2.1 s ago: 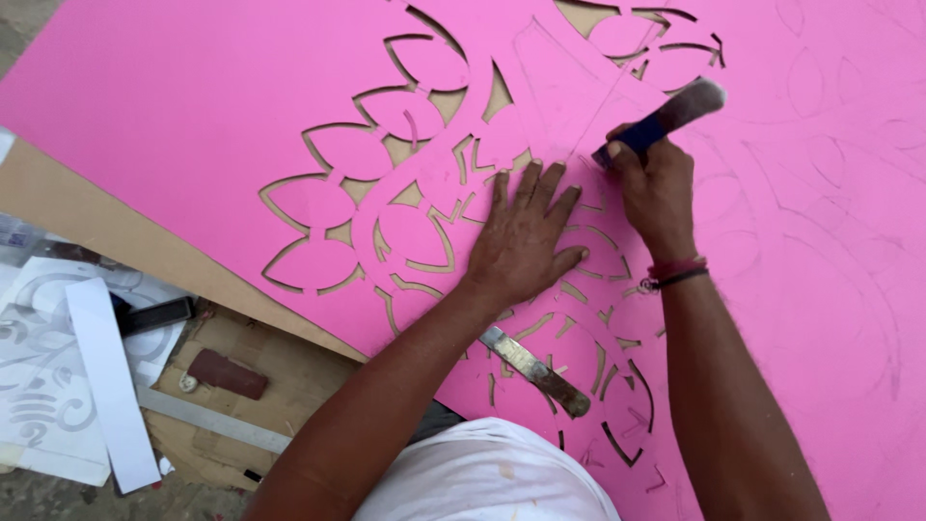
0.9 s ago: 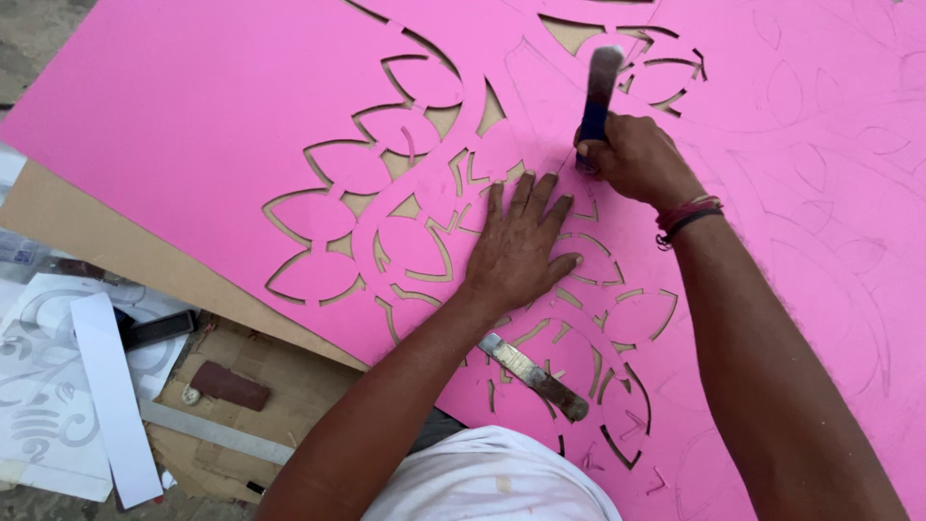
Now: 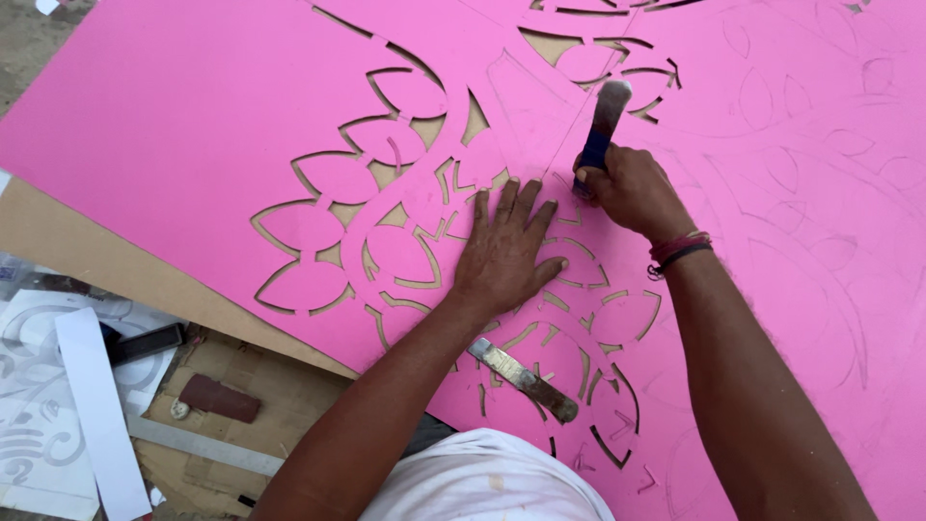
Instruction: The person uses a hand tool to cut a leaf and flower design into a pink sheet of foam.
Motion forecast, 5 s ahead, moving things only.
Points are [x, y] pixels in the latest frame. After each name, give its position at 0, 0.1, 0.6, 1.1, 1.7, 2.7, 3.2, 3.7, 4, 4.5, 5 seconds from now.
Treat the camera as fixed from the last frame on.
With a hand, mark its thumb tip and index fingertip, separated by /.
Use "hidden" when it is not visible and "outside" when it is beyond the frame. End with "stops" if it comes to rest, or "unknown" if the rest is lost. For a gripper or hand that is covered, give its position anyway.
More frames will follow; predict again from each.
metal knife with blue taped grip: [600, 135] [601, 135] [629, 151] [650, 162] [679, 194] [679, 202] [687, 183] [643, 112] [700, 158] [716, 155] [687, 154]
large pink foam sheet: [530, 195] [530, 195] [530, 195] [530, 195] [530, 195] [530, 195] [530, 195] [530, 195] [530, 195] [534, 192] [549, 204]
left hand: [564, 266]/[549, 203] [563, 265]/[548, 203] [567, 268]/[551, 205] [573, 185]/[574, 170] [567, 164]/[567, 157] [577, 309]/[585, 286] [561, 265]/[549, 212] [563, 269]/[544, 209] [561, 268]/[543, 208] [570, 279]/[552, 211] [601, 285]/[596, 234]
right hand: [581, 170]/[585, 176] [582, 171]/[587, 178] [593, 174]/[594, 183] [611, 172]/[601, 168] [640, 187]/[634, 183] [641, 201]/[639, 188] [642, 184]/[634, 180] [601, 126]/[597, 126] [656, 162]/[651, 159] [671, 151]/[665, 148] [653, 144]/[650, 144]

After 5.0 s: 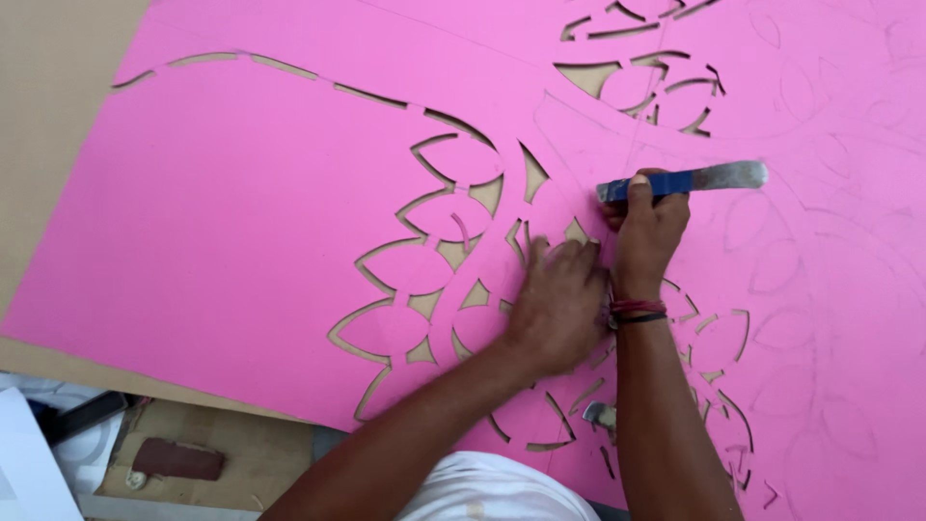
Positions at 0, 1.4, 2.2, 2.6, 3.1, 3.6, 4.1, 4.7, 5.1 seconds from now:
metal knife with blue taped grip: [681, 182] [685, 165] [682, 172] [679, 176] [673, 171] [801, 223] [776, 200] [707, 153] [639, 138]
large pink foam sheet: [547, 232] [527, 227] [527, 227] [527, 227] [527, 227] [519, 223] [532, 226] [547, 227] [541, 226]
left hand: [606, 324]/[596, 270] [579, 264]/[558, 177] [581, 261]/[559, 177] [582, 257]/[561, 176] [582, 257]/[563, 176] [552, 234]/[548, 174] [540, 225]/[536, 171] [549, 222]/[537, 166] [556, 225]/[540, 162]
right hand: [645, 175]/[642, 174] [638, 171]/[638, 168] [637, 174]/[639, 174] [635, 174]/[634, 176] [628, 172]/[630, 175] [753, 204]/[747, 201] [718, 186]/[712, 177] [646, 168]/[637, 161] [597, 173]/[587, 165]

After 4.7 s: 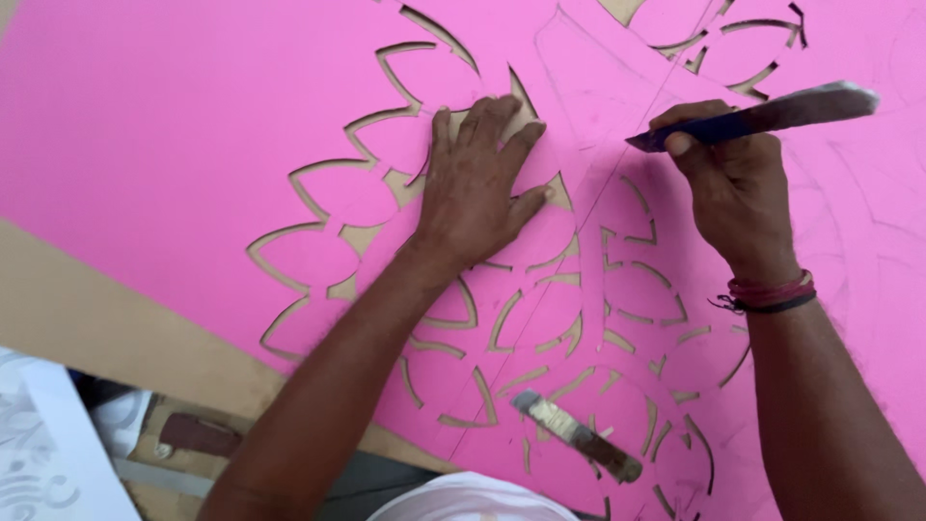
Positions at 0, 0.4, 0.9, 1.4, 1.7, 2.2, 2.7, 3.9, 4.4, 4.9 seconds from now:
metal knife with blue taped grip: [752, 120] [665, 94] [650, 97] [606, 96] [617, 108] [641, 132] [713, 83] [686, 68] [700, 102] [661, 77]
right hand: [670, 134]/[659, 125] [607, 137]/[596, 126] [596, 139]/[586, 121] [605, 139]/[609, 139] [614, 144]/[598, 138] [628, 147]/[596, 142] [639, 110]/[636, 114] [623, 115]/[621, 120] [624, 127]/[623, 126] [598, 116]/[601, 109]

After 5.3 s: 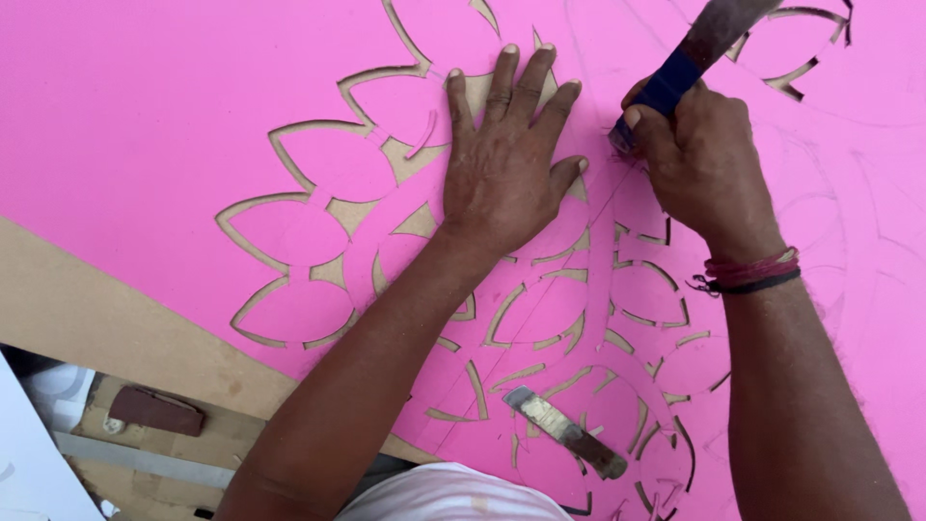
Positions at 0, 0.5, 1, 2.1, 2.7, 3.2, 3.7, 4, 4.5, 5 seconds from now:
metal knife with blue taped grip: [693, 58] [699, 70] [729, 101] [678, 65] [696, 88] [701, 100] [763, 133] [780, 127] [711, 134] [645, 136]
right hand: [628, 106]/[633, 110] [633, 121]/[634, 129] [648, 120]/[639, 117] [623, 99]/[626, 106] [632, 130]/[633, 136] [634, 138]/[636, 139] [674, 135]/[666, 140] [692, 150]/[681, 133] [640, 165]/[632, 152] [628, 173]/[612, 164]

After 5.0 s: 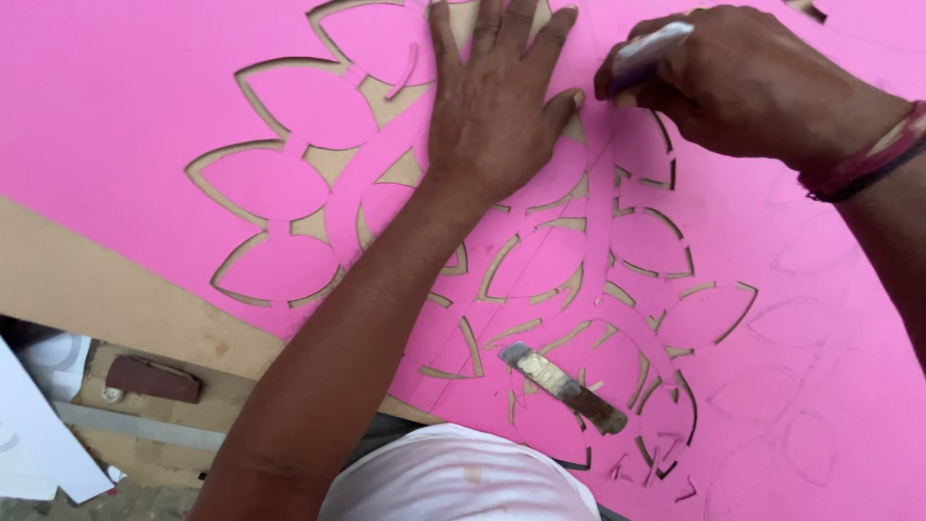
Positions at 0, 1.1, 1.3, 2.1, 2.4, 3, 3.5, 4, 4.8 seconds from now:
metal knife with blue taped grip: [645, 55] [687, 31] [700, 29] [707, 34] [672, 35] [693, 28] [706, 22] [796, 54] [764, 35]
left hand: [582, 94]/outside [580, 95]/[567, 6] [580, 93]/[565, 3] [573, 95]/[554, 6] [572, 95]/[555, 9] [575, 96]/[561, 9] [572, 95]/[558, 7] [569, 104]/[549, 12] [564, 105]/[545, 15]
right hand: [627, 102]/[608, 93] [647, 99]/[652, 85] [662, 97]/[692, 99] [634, 78]/[622, 70] [628, 89]/[618, 75] [651, 89]/[659, 88] [652, 84]/[644, 68] [706, 78]/[694, 79] [675, 75]/[672, 72]

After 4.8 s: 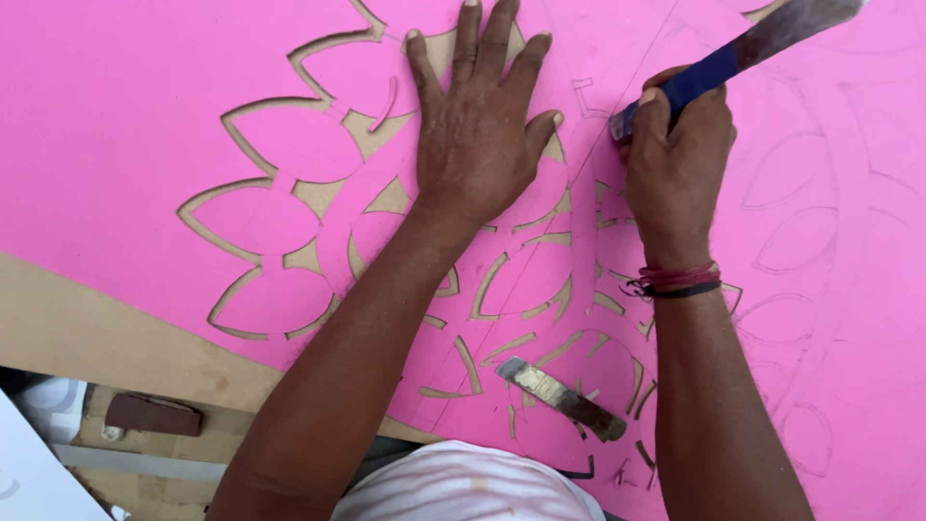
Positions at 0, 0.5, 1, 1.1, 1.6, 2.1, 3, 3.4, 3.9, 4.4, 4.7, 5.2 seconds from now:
metal knife with blue taped grip: [735, 58] [745, 81] [691, 75] [689, 77] [661, 75] [620, 62] [662, 66] [674, 62] [679, 67] [755, 74] [750, 71] [743, 66]
left hand: [556, 120]/[538, 39] [558, 120]/[541, 37] [563, 117]/[546, 33] [562, 119]/[546, 32] [565, 117]/[548, 35] [568, 118]/[555, 33] [562, 121]/[550, 41] [559, 122]/[548, 41] [560, 125]/[546, 47] [556, 130]/[538, 47] [556, 131]/[538, 49] [552, 127]/[532, 42]
right hand: [657, 93]/[654, 91] [657, 105]/[653, 96] [618, 114]/[610, 99] [615, 114]/[609, 99] [618, 116]/[599, 101] [616, 113]/[613, 110] [623, 122]/[648, 120] [641, 124]/[661, 127] [632, 122]/[630, 105] [670, 101]/[665, 104] [665, 98]/[668, 94] [658, 96]/[656, 101]

